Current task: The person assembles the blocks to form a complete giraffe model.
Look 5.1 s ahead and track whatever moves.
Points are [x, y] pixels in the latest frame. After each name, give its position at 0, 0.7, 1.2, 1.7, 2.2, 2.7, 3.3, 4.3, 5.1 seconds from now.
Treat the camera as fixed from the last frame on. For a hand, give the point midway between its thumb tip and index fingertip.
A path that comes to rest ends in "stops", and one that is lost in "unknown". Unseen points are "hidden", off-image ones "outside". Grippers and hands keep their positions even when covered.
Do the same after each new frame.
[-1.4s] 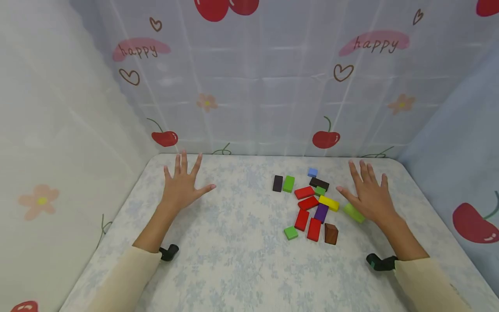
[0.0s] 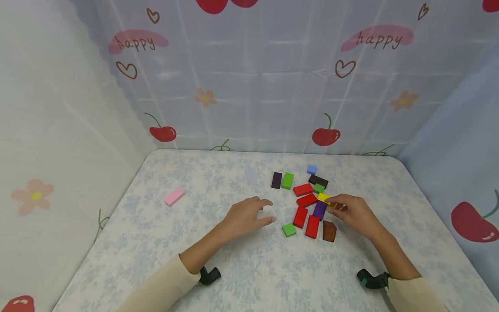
red rectangular block: [300, 217] [302, 217] [302, 215] [299, 214] [292, 211] [267, 209] [236, 216] [222, 222] [222, 223]
purple rectangular block: [320, 210] [320, 210] [320, 210] [321, 212] [322, 212] [314, 208] [285, 216] [246, 227] [244, 225]
left hand: [276, 213] [301, 216] [301, 219] [294, 217] [289, 214] [263, 210] [234, 217] [219, 223] [220, 221]
right hand: [330, 207] [325, 209] [324, 209] [326, 213] [328, 214] [320, 212] [292, 221] [253, 230] [250, 228]

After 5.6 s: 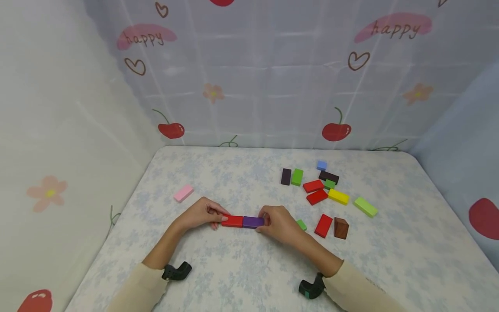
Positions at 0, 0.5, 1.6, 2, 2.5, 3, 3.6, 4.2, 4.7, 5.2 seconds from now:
red rectangular block: [324, 225] [324, 225] [324, 225] [323, 227] [320, 225] [317, 219] [292, 220] [266, 230] [247, 237] [238, 240]
right hand: [259, 226] [258, 226] [319, 213] [326, 222] [325, 224] [323, 222] [299, 225] [274, 234] [255, 241] [244, 243]

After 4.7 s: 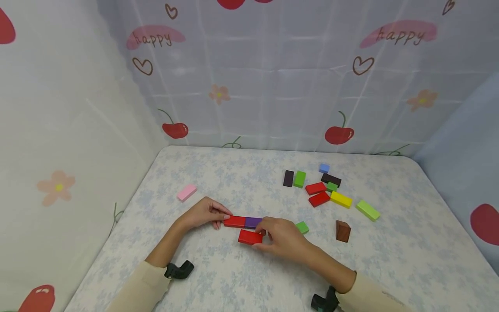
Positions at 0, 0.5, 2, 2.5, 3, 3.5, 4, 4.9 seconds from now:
red rectangular block: [250, 237] [240, 240] [235, 232] stops
right hand: [257, 241] [246, 243] [243, 238] [242, 237] [249, 221] [276, 192] [302, 178] [322, 184]

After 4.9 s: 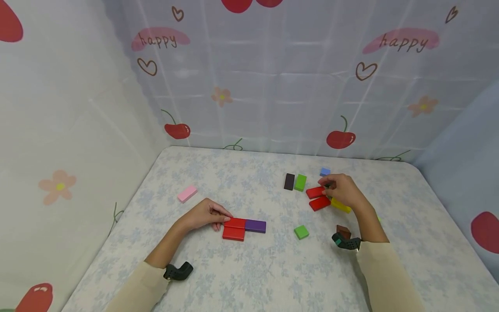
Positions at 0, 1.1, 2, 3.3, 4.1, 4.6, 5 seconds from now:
red rectangular block: [316, 192] [317, 192] [317, 192] [308, 185] [283, 192] [275, 213] [268, 232]
right hand: [323, 188] [324, 191] [324, 194] [315, 188] [290, 196] [283, 216] [276, 235]

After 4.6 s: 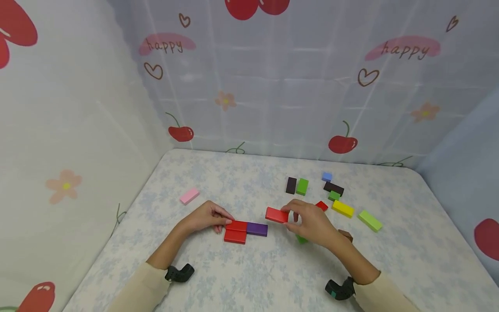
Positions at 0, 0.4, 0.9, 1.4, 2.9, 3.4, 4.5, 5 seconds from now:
red rectangular block: [277, 215] [270, 234] [266, 247] [264, 246] [256, 239] stops
right hand: [284, 219] [277, 238] [273, 248] [273, 251] [265, 245] [265, 245] [310, 208] [319, 211]

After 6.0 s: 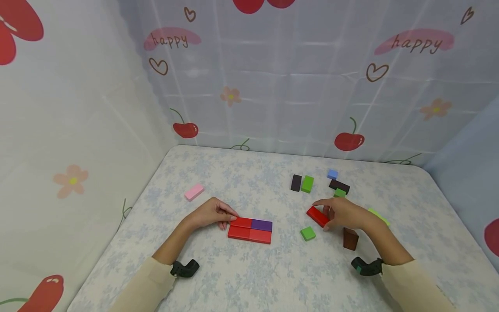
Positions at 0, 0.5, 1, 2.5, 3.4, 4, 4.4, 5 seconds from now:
red rectangular block: [318, 217] [313, 216] [304, 214] [243, 264] [243, 265] [232, 258] [230, 252] [230, 249]
right hand: [319, 217] [317, 218] [308, 218] [247, 266] [246, 269] [234, 263] [232, 257] [232, 253]

